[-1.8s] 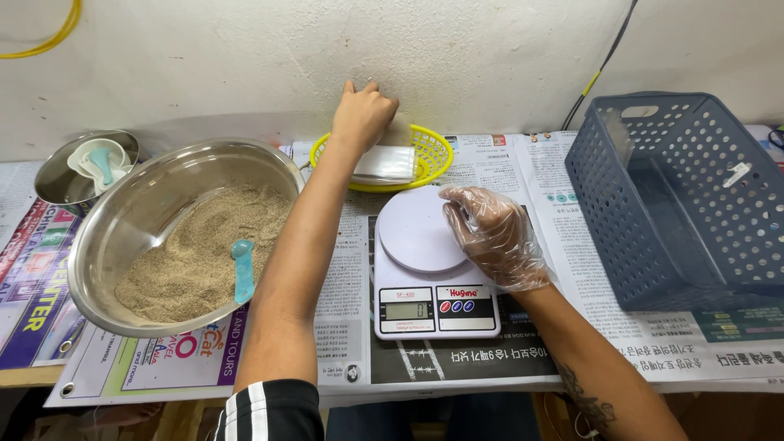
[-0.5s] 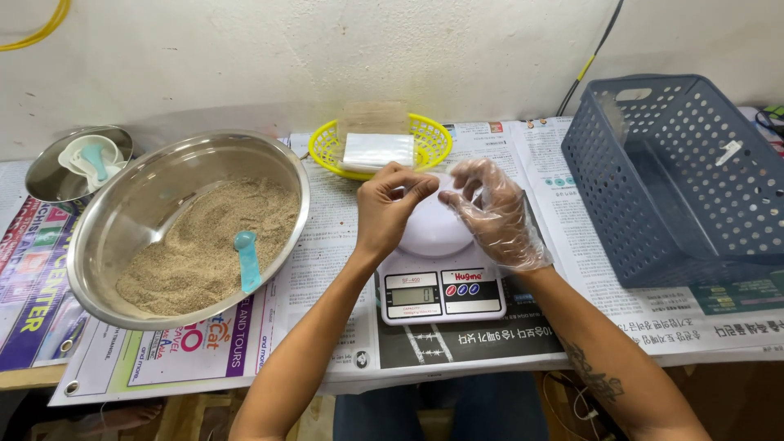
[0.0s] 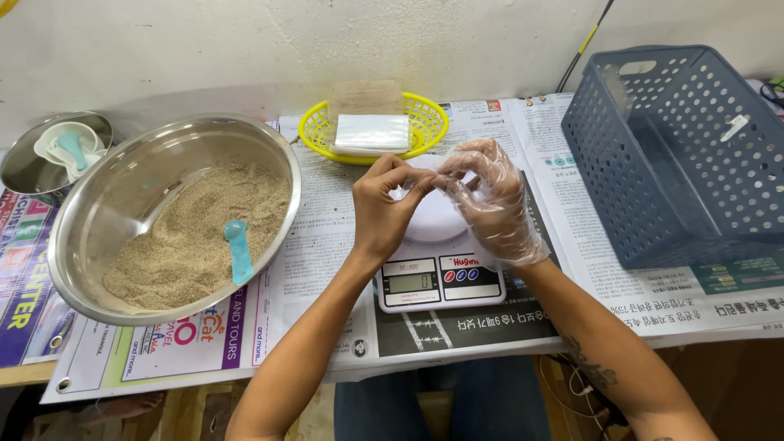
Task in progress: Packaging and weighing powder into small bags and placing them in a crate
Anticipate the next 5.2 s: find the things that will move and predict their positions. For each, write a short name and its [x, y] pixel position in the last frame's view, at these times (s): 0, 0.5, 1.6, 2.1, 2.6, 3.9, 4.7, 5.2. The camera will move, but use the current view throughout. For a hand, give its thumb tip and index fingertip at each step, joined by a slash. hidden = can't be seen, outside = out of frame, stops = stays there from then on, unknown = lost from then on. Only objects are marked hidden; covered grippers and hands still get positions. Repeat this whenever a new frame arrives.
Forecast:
small clear plastic bag: [436, 183] [426, 191] [426, 198] [419, 197] [401, 196] [79, 190] [93, 189] [133, 193]
light blue measuring scoop: [238, 250] [238, 250] [238, 250] [238, 250] [238, 250] [179, 167] [196, 165] [226, 126]
left hand: [441, 177]/[436, 175] [435, 193]/[438, 170] [422, 202]/[425, 188] [421, 199]/[418, 185] [408, 191]/[390, 190] [96, 192]/[74, 208] [113, 194]/[91, 213] [146, 202]/[121, 215]
right hand: [432, 178]/[441, 171] [434, 196]/[437, 187] [417, 220]/[418, 183] [426, 207]/[419, 195] [439, 187]/[434, 173] [154, 172]/[147, 167] [173, 158]/[165, 151] [222, 106]/[228, 109]

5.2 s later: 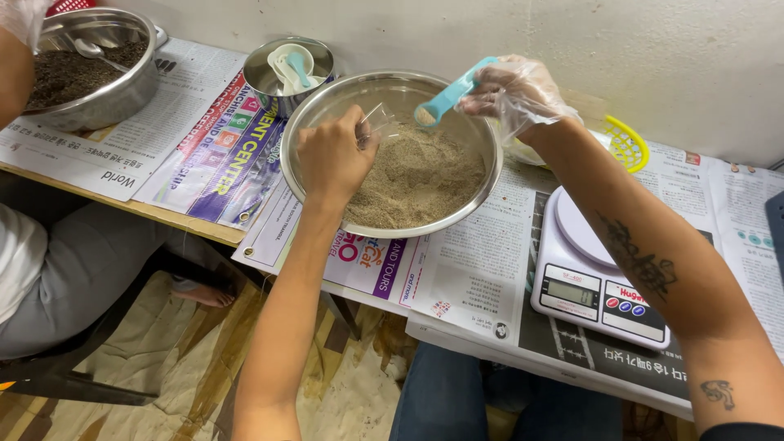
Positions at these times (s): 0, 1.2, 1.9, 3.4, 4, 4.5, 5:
small clear plastic bag: [376, 123] [373, 129] [378, 133] [343, 124] [449, 149] [659, 171] [658, 202]
light blue measuring scoop: [453, 93] [438, 134] [431, 81] [445, 173] [440, 211] stops
left hand: [379, 134]/[361, 137] [383, 147]/[364, 151] [390, 153]/[365, 154] [337, 100]/[361, 106] [452, 108]/[497, 128] [671, 199]/[665, 136] [641, 201]/[644, 191]
right hand: [477, 75]/[475, 79] [446, 118]/[440, 113] [458, 65]/[460, 50] [452, 161]/[437, 151] [489, 206]/[480, 177] [654, 186]/[660, 185] [660, 202]/[669, 197]

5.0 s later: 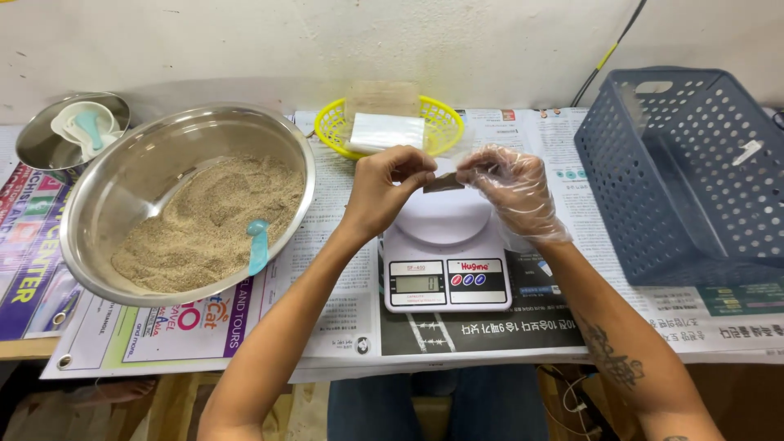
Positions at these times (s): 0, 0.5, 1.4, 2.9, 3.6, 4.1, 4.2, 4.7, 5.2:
small clear plastic bag: [443, 175] [437, 188] [433, 195] [435, 201] [435, 197] [435, 197] [435, 197] [439, 194] [414, 187]
left hand: [437, 176]/[435, 166] [430, 186]/[426, 180] [434, 204]/[428, 181] [411, 179]/[410, 178] [399, 169]/[401, 177] [402, 176]/[399, 177] [405, 183]/[399, 180] [428, 198]/[421, 202] [438, 209]/[425, 177]
right hand: [451, 173]/[457, 166] [436, 189]/[449, 179] [436, 203]/[437, 185] [450, 199]/[461, 185] [484, 156]/[487, 163] [482, 161]/[483, 168] [479, 164]/[479, 169] [448, 202]/[463, 158] [432, 196]/[433, 175]

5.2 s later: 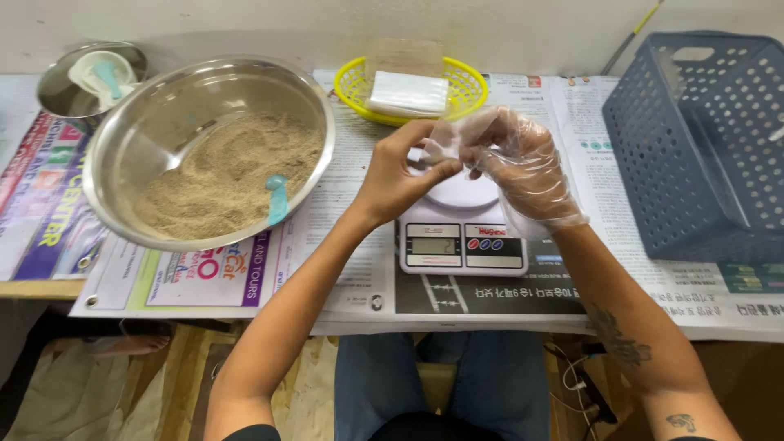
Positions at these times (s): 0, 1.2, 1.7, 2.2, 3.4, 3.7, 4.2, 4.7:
small clear plastic bag: [443, 143] [204, 121] [208, 135] [206, 135] [100, 122] [126, 106] [424, 106] [457, 146]
light blue measuring scoop: [277, 200] [307, 170] [237, 134] [223, 147] [260, 153] [275, 197] stops
left hand: [467, 165]/[455, 132] [236, 143]/[201, 139] [248, 161]/[216, 156] [239, 174]/[229, 135] [128, 121]/[149, 109] [129, 113]/[200, 105] [451, 130]/[434, 73] [452, 143]/[456, 127]
right hand: [460, 154]/[463, 132] [296, 172]/[295, 161] [222, 145]/[198, 130] [204, 146]/[202, 133] [252, 125]/[259, 116] [270, 227]/[257, 184] [431, 137]/[429, 125] [470, 134]/[475, 134]

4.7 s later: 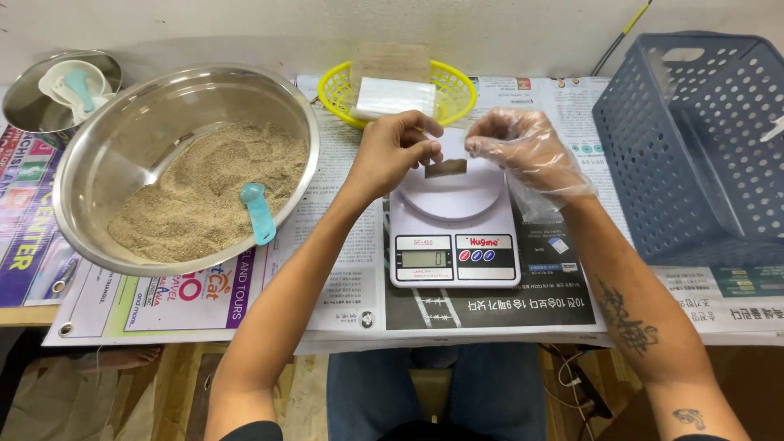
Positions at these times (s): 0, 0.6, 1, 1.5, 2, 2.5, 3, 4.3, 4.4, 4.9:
small clear plastic bag: [446, 153] [452, 161] [447, 160] [447, 160] [447, 160] [428, 165] [441, 160] [445, 176] [447, 161] [462, 164]
left hand: [440, 148]/[444, 132] [421, 129]/[418, 118] [415, 125]/[412, 119] [416, 126]/[411, 122] [418, 143]/[409, 132] [423, 141]/[410, 139] [451, 145]/[432, 142] [450, 152]/[432, 144] [453, 154]/[436, 127] [453, 167]/[448, 142]
right hand: [459, 140]/[464, 139] [472, 160]/[476, 157] [505, 109]/[513, 131] [505, 114]/[509, 126] [501, 129]/[493, 128] [454, 154]/[453, 150] [443, 162]/[448, 154] [445, 172]/[451, 167] [452, 164]/[460, 161] [468, 149]/[473, 148]

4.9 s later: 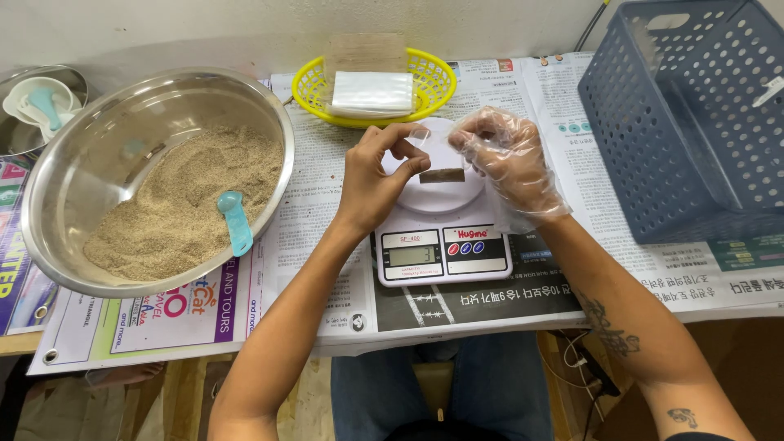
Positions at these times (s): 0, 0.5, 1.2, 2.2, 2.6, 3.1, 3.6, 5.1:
small clear plastic bag: [441, 157] [448, 163] [434, 154] [662, 81] [749, 64] [691, 91] hidden hidden
left hand: [433, 160]/[426, 135] [444, 168]/[437, 141] [413, 132]/[417, 124] [656, 125]/[639, 93] [749, 37]/outside [644, 55]/[692, 51] [660, 53]/[687, 61] [376, 41]/[380, 43]
right hand: [447, 141]/[452, 139] [454, 128]/[465, 132] [436, 160]/[438, 153] [647, 102]/[663, 80] [757, 69]/[757, 65] [668, 126]/[681, 114] [654, 153]/[646, 156] [452, 150]/[456, 151]

